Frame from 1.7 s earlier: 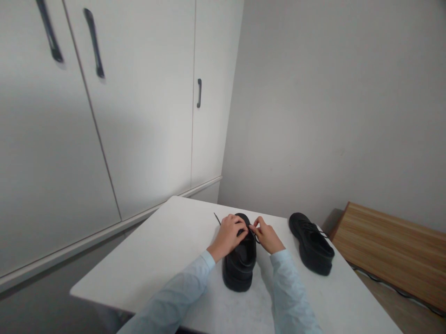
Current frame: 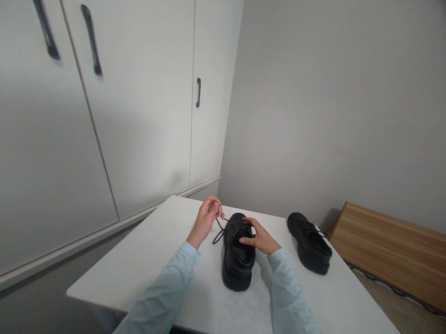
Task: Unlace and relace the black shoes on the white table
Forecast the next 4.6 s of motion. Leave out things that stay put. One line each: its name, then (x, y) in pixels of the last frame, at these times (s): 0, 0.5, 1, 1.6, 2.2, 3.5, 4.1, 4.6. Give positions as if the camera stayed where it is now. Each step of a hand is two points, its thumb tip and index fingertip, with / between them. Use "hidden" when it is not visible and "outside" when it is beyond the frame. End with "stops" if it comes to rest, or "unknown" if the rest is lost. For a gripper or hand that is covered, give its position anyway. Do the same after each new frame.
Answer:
black shoelace: (225, 225) (224, 224) (229, 230) (233, 230) (238, 230) (249, 237) (236, 234) (236, 230)
left hand: (219, 202)/(219, 204) (217, 202)/(217, 204) (234, 230)/(234, 229) (236, 227)/(235, 229) (239, 243)/(239, 214) (238, 240)/(238, 220) (219, 215)/(224, 217) (223, 232)/(220, 231)
right hand: (241, 240)/(242, 220) (241, 239)/(244, 222) (240, 235)/(240, 233) (237, 234)/(236, 234) (240, 230)/(242, 233) (254, 230)/(257, 237) (255, 233)/(252, 235) (249, 222)/(249, 223)

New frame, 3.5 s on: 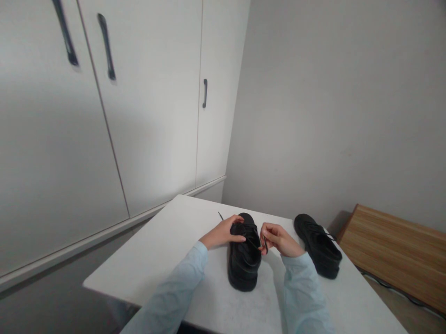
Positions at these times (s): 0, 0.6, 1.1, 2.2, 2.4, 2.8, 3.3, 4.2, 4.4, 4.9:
black shoelace: (256, 238) (244, 235) (243, 231) (244, 224) (247, 216) (255, 212) (260, 219) (258, 224) stops
left hand: (245, 241)/(245, 221) (226, 215)/(230, 217) (230, 232)/(226, 231) (241, 215)/(240, 218) (241, 216)/(241, 215) (239, 216)/(241, 212) (247, 226)/(252, 228) (248, 227)/(255, 230) (250, 229)/(255, 230) (252, 230)/(254, 230)
right hand: (262, 231)/(264, 238) (263, 235)/(260, 236) (256, 223)/(256, 224) (248, 224)/(247, 223) (256, 217)/(256, 221) (270, 214)/(273, 214) (263, 224)/(268, 219) (260, 227)/(263, 223) (258, 228)/(262, 224) (256, 227)/(261, 225)

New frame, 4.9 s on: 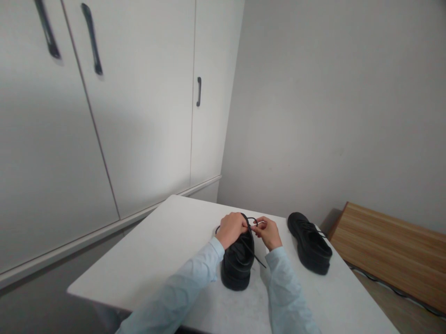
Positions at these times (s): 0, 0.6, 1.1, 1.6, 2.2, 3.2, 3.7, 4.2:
black shoelace: (250, 225) (249, 226) (250, 224) (251, 219) (236, 215) (223, 211) (227, 221) (230, 226)
left hand: (246, 229)/(248, 229) (244, 229)/(245, 232) (245, 225)/(245, 223) (230, 212)/(231, 215) (216, 191)/(215, 196) (208, 180)/(206, 184) (225, 215)/(227, 216) (232, 226)/(232, 227)
right hand: (249, 226)/(254, 224) (251, 228)/(255, 226) (253, 221)/(255, 224) (259, 216)/(263, 216) (254, 230)/(257, 231) (241, 236)/(244, 223) (242, 227)/(240, 229) (241, 226)/(238, 230)

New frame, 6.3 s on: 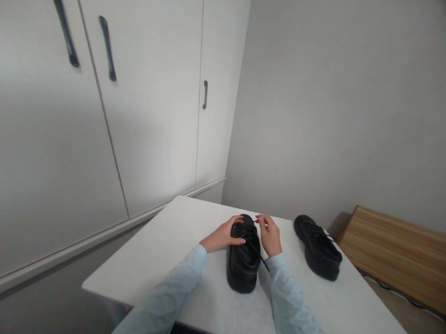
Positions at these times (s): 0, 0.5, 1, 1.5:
black shoelace: (252, 225) (263, 224) (266, 229) (257, 231)
left hand: (245, 244)/(244, 217) (242, 242)/(243, 221) (242, 241)/(244, 223) (247, 234)/(249, 223)
right hand: (260, 218)/(256, 219) (294, 213)/(290, 219) (308, 215)/(303, 222) (261, 227)/(265, 232)

